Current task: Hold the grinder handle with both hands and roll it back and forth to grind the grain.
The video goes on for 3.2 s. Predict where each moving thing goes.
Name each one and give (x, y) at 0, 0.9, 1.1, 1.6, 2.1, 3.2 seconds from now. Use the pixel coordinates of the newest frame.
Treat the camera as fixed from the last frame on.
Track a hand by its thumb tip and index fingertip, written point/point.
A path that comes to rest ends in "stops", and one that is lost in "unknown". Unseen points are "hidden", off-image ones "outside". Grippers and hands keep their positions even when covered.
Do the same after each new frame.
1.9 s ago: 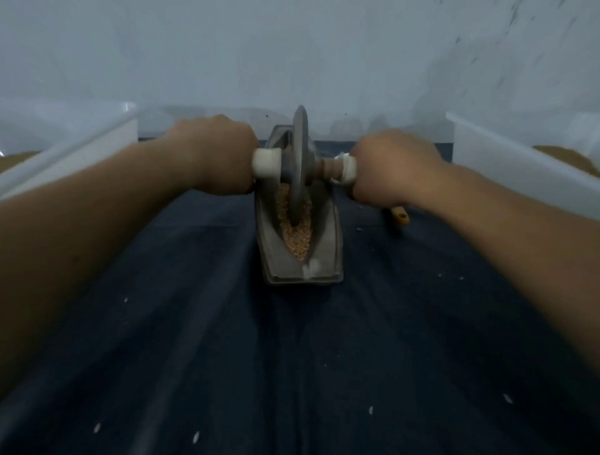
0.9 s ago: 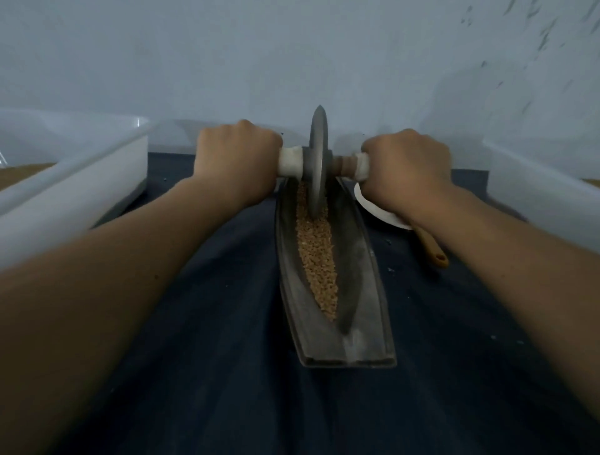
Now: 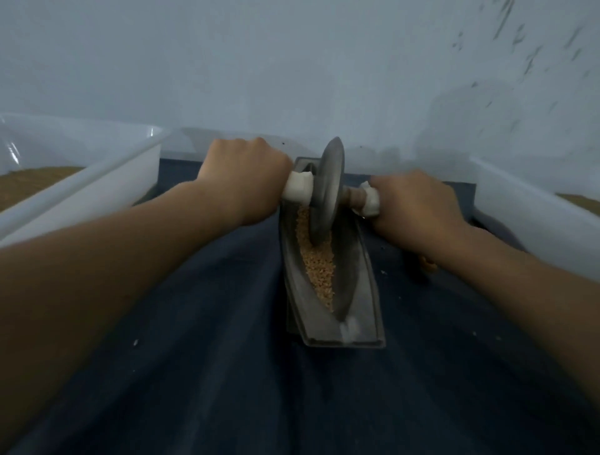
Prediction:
metal grinding wheel with wrapped handles: (328, 191) (338, 231) (329, 223) (343, 232) (325, 205) (331, 172)
left hand: (271, 183)/(272, 179) (242, 227)/(240, 214) (240, 222)/(236, 208) (236, 231)/(239, 215) (267, 196)/(269, 188) (275, 155)/(279, 151)
right hand: (365, 209)/(380, 209) (398, 239)/(425, 226) (393, 227)/(411, 216) (405, 250)/(416, 238) (378, 212)/(386, 203) (363, 191)/(371, 191)

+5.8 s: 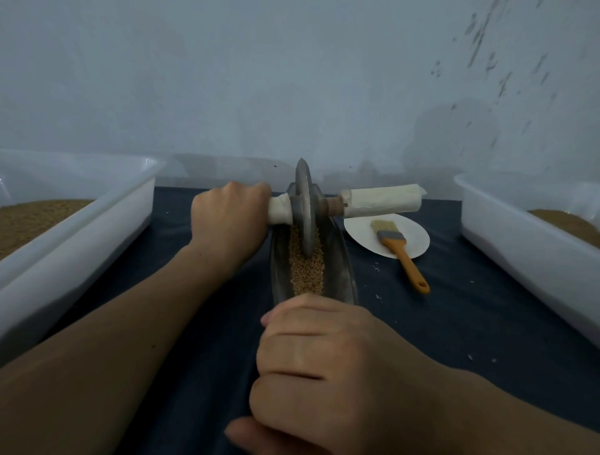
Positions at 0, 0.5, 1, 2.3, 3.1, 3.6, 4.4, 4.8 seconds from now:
metal grinding wheel with wrapped handles: (304, 207) (310, 208) (310, 208) (316, 244) (323, 257) (311, 212) (316, 233) (310, 233)
left hand: (254, 210)/(251, 208) (258, 210)/(255, 209) (257, 208)/(258, 207) (259, 245)/(261, 237) (257, 259)/(258, 250) (268, 214)/(266, 209) (264, 234)/(255, 227) (257, 237)/(250, 236)

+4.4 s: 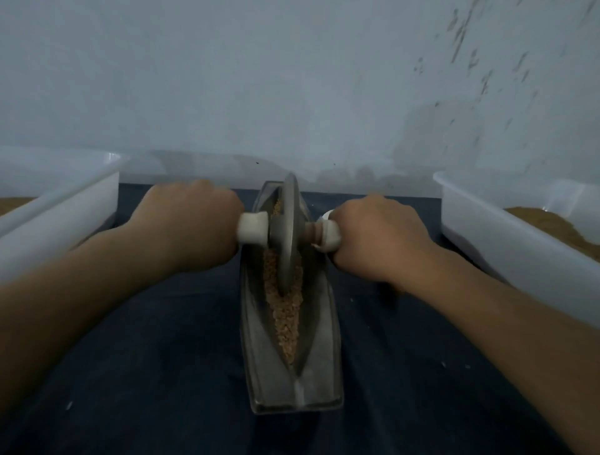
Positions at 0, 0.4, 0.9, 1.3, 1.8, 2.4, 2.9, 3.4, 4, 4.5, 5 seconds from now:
metal grinding wheel with wrapped handles: (289, 232) (281, 232) (287, 208) (293, 258) (287, 212) (282, 203) (297, 259) (278, 223) (289, 204) (300, 260) (288, 201)
left hand: (234, 233)/(224, 226) (225, 237)/(215, 236) (234, 211)/(229, 207) (220, 263)/(210, 251) (238, 213)/(231, 207) (237, 211)/(229, 208) (224, 258)/(216, 248) (229, 229)/(220, 226) (236, 201)/(235, 196) (220, 253)/(222, 243) (238, 201)/(238, 196)
right hand: (338, 246)/(346, 241) (336, 242)/(338, 236) (330, 220)/(338, 214) (362, 277)/(370, 262) (328, 223)/(335, 216) (327, 206)/(328, 201) (361, 280)/(377, 262) (335, 228)/(337, 218) (329, 212)/(337, 214) (366, 282)/(381, 268) (331, 215)/(339, 213)

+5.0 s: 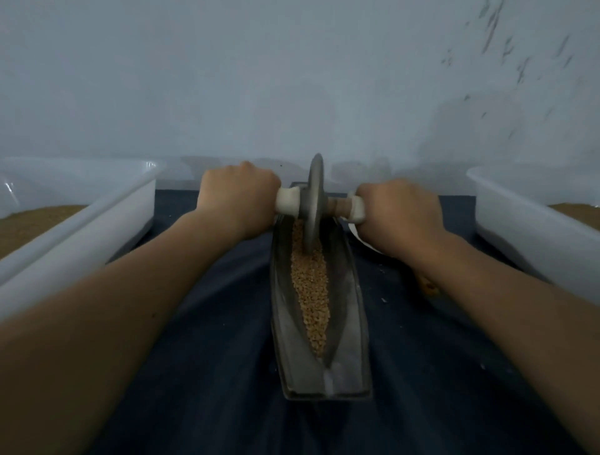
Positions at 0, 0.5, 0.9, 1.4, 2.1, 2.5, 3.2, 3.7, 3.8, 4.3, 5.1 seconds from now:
metal grinding wheel with wrapped handles: (314, 204) (314, 239) (318, 219) (311, 203) (311, 227) (318, 239) (317, 230) (315, 212) (309, 202) (320, 250) (311, 250)
left hand: (266, 204)/(265, 200) (258, 249)/(251, 242) (261, 210)/(261, 208) (254, 206)/(254, 202) (246, 231)/(245, 229) (251, 231)/(251, 227) (254, 225)/(251, 223) (261, 208)/(260, 206) (263, 204)/(260, 200) (246, 244)/(247, 238) (250, 253)/(245, 247)
right hand: (357, 217)/(366, 214) (382, 254)/(395, 251) (362, 230)/(375, 231) (366, 216)/(372, 213) (372, 236)/(390, 234) (383, 255)/(381, 255) (372, 244)/(383, 240) (360, 226)/(371, 227) (361, 214)/(367, 213) (373, 266)/(382, 262) (387, 265)/(389, 248)

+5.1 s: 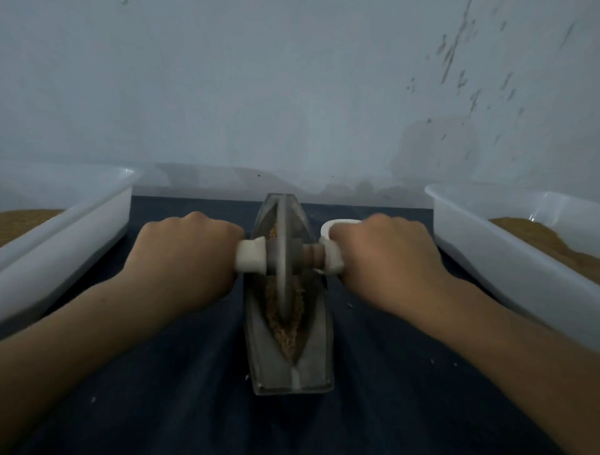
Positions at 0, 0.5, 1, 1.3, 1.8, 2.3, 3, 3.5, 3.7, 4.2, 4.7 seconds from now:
metal grinding wheel with wrapped handles: (285, 256) (289, 255) (284, 214) (294, 270) (283, 218) (287, 231) (286, 256) (297, 268) (295, 265) (289, 246) (276, 213)
left hand: (227, 258)/(222, 253) (226, 256)/(221, 251) (242, 218)/(235, 211) (222, 271)/(214, 259) (237, 223)/(232, 216) (240, 228)/(237, 221) (225, 258)/(219, 253) (225, 263)/(215, 256) (227, 262)/(219, 255) (234, 245)/(226, 241) (245, 224)/(239, 220)
right hand: (354, 269)/(355, 254) (349, 267)/(349, 259) (324, 219)/(323, 212) (361, 293)/(367, 273) (320, 223)/(327, 213) (330, 233)/(339, 229) (359, 273)/(367, 259) (366, 280)/(377, 275) (361, 272)/(375, 269) (345, 252)/(350, 243) (338, 215)/(334, 211)

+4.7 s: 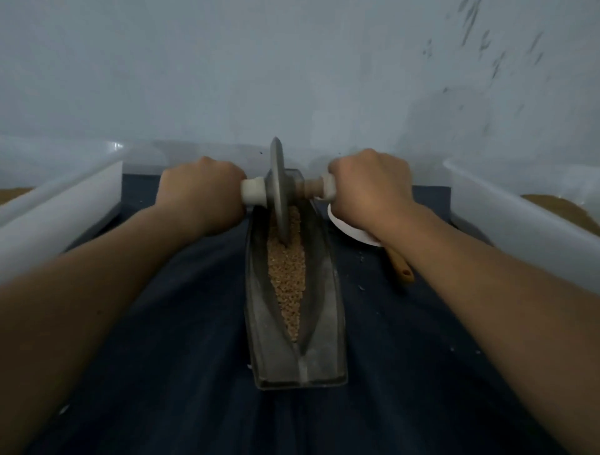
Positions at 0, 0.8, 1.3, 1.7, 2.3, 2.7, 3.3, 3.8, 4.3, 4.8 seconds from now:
metal grinding wheel with wrapped handles: (278, 190) (294, 191) (298, 238) (284, 202) (290, 192) (308, 244) (288, 213) (290, 200) (302, 243) (295, 211)
left hand: (245, 203)/(238, 198) (240, 190)/(241, 186) (223, 244)/(227, 235) (235, 207)/(234, 202) (234, 196)/(230, 191) (217, 247)/(210, 237) (236, 215)/(231, 210) (233, 200)/(227, 199) (220, 247)/(215, 238) (232, 205)/(230, 205)
right hand: (347, 191)/(342, 188) (337, 203)/(341, 202) (369, 251)/(380, 243) (335, 200)/(339, 195) (339, 199)/(342, 197) (374, 267)/(384, 255) (342, 214)/(346, 211) (338, 206)/(346, 205) (372, 261)/(379, 253) (348, 226)/(352, 221)

